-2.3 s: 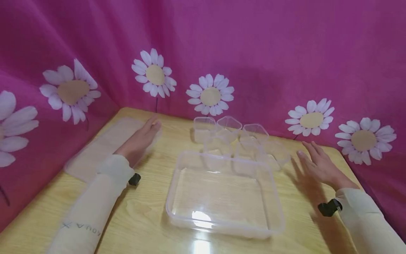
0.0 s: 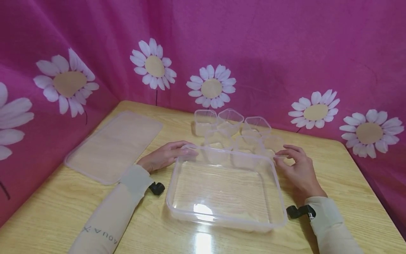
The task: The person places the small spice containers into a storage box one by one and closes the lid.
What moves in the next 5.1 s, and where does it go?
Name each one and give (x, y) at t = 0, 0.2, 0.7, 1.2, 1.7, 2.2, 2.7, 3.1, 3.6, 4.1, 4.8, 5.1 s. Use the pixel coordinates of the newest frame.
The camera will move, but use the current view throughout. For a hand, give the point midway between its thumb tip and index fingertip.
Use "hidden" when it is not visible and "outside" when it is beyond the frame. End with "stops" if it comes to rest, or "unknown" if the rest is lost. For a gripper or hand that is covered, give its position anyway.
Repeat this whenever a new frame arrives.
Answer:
small clear plastic container: (274, 150) (274, 150) (275, 150) (277, 151) (277, 150) (280, 148) (283, 144) (283, 141) (276, 140) (271, 140) (248, 147) (236, 153)
right hand: (274, 156) (273, 156) (273, 158) (272, 159) (271, 158) (276, 154) (281, 151) (280, 148) (272, 148) (269, 152) (249, 163) (235, 168)

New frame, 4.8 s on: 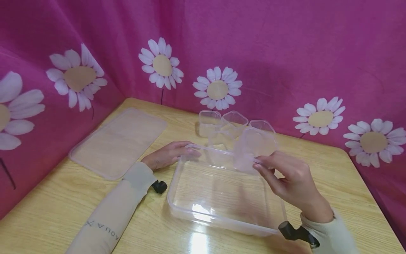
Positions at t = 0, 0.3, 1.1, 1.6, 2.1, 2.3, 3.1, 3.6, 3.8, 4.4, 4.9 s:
small clear plastic container: (255, 150) (242, 154) (211, 165) (201, 167) (193, 176) (192, 179) (192, 184) (190, 185) stops
right hand: (255, 165) (241, 169) (213, 174) (204, 174) (196, 185) (195, 191) (194, 193) (192, 196) (191, 198) stops

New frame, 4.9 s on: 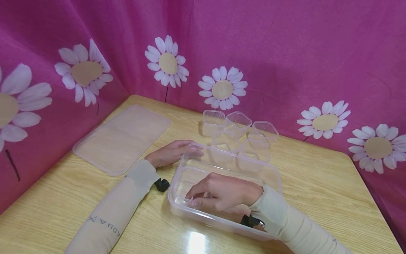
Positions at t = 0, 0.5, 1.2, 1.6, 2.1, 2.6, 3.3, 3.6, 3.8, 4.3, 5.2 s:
right hand: (192, 200) (196, 196) (198, 189) (201, 180) (208, 172) (221, 159) (240, 145) (249, 140) (253, 140) (258, 141) (255, 152)

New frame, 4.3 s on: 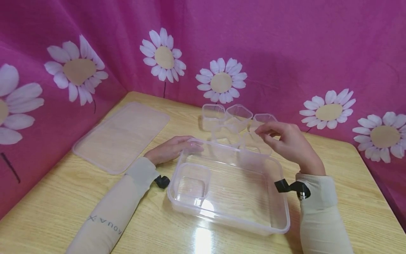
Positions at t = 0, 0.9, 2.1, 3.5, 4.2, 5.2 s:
right hand: (258, 135) (256, 147) (257, 148) (255, 149) stops

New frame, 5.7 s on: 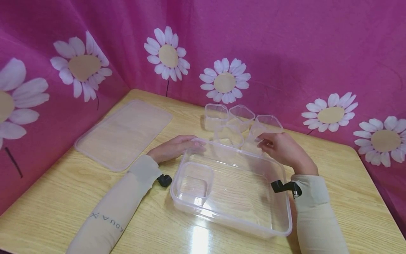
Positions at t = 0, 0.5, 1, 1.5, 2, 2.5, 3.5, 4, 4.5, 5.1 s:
small clear plastic container: (259, 140) (258, 138) (258, 137) (258, 136) (255, 135) (249, 140) (229, 152) (222, 154) (215, 156) (207, 157)
right hand: (259, 143) (258, 142) (257, 142) (255, 142) (253, 144) (247, 151) (228, 161) (221, 164) (215, 169) (211, 169)

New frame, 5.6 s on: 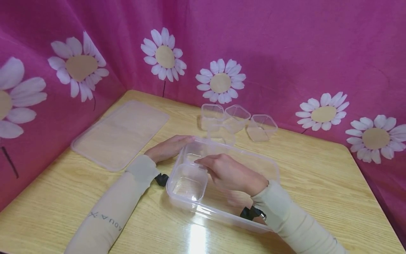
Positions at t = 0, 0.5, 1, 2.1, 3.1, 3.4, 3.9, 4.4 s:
right hand: (204, 164) (203, 165) (203, 164) (206, 143) (221, 129) (227, 133) (227, 137) (222, 139)

